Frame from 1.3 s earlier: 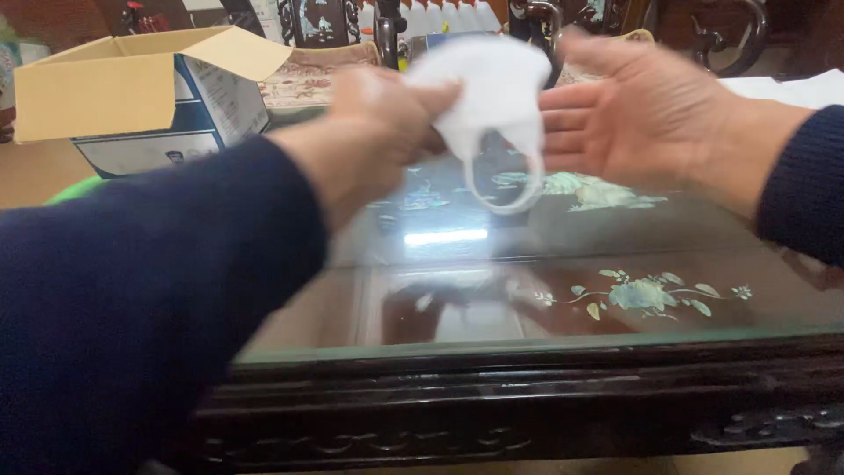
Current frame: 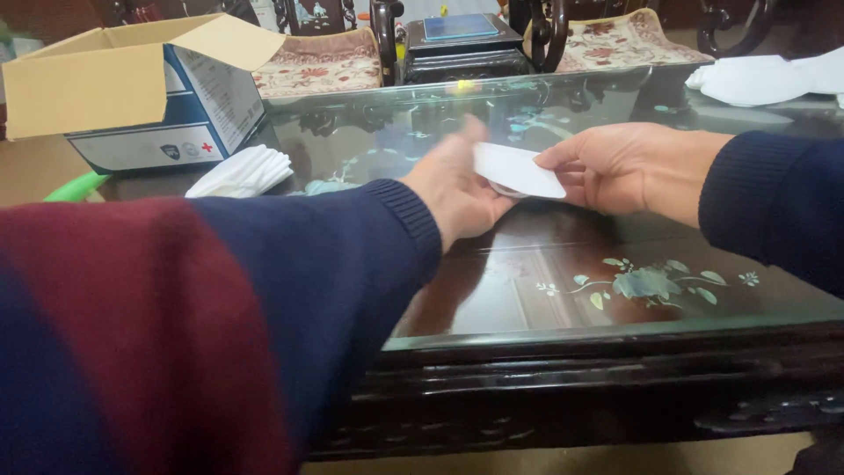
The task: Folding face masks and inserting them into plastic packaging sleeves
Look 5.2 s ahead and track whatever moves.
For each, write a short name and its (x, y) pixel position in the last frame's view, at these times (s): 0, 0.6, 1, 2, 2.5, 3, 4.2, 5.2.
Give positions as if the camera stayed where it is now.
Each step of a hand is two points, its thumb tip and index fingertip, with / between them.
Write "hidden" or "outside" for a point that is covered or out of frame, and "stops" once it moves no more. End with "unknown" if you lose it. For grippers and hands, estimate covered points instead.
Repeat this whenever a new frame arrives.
white face mask: (520, 172) (516, 173) (515, 171) (518, 168) (560, 172) (494, 186) hidden hidden
blue and white plastic packaging sleeve: hidden hidden hidden (702, 142) (596, 144) (535, 188) (536, 197) (730, 153)
left hand: (478, 128)/(499, 160) (499, 158)/(489, 162) (500, 159)/(489, 162) (499, 165)/(504, 155) (548, 174)/(558, 149) (487, 151)/(505, 166) (526, 137)/(515, 137) (424, 179)/(431, 172)

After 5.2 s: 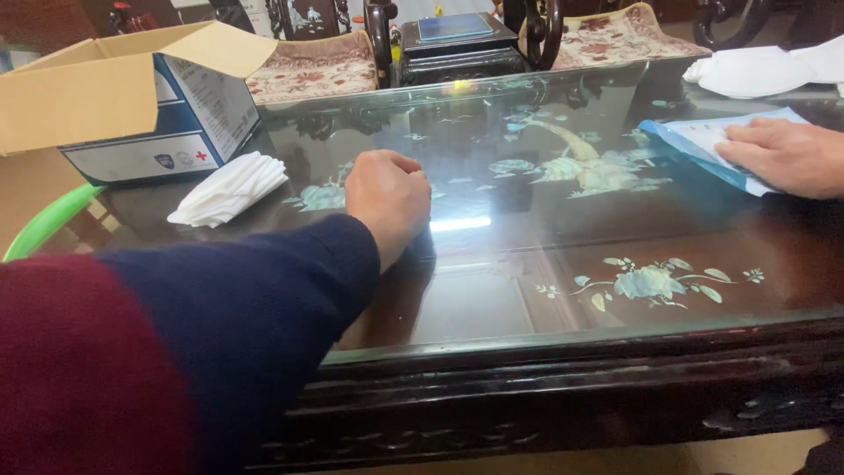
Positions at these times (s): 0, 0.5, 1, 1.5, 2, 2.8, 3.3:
blue and white plastic packaging sleeve: (723, 148) (724, 147) (733, 130) stops
white face mask: hidden (226, 179) (223, 159) (490, 115) (505, 138) (519, 144) (508, 173)
left hand: (417, 181)/(424, 174) (236, 192)/(176, 201) (220, 178)/(202, 184) (463, 101)/(462, 126) (507, 150)/(502, 170) (486, 163)/(492, 167) (487, 138)/(493, 143)
right hand: (718, 144)/(730, 165) (724, 145)/(727, 134) (730, 130)/(771, 107) (501, 116)/(495, 119) (509, 145)/(519, 153) (532, 142)/(518, 150) (543, 153)/(532, 159)

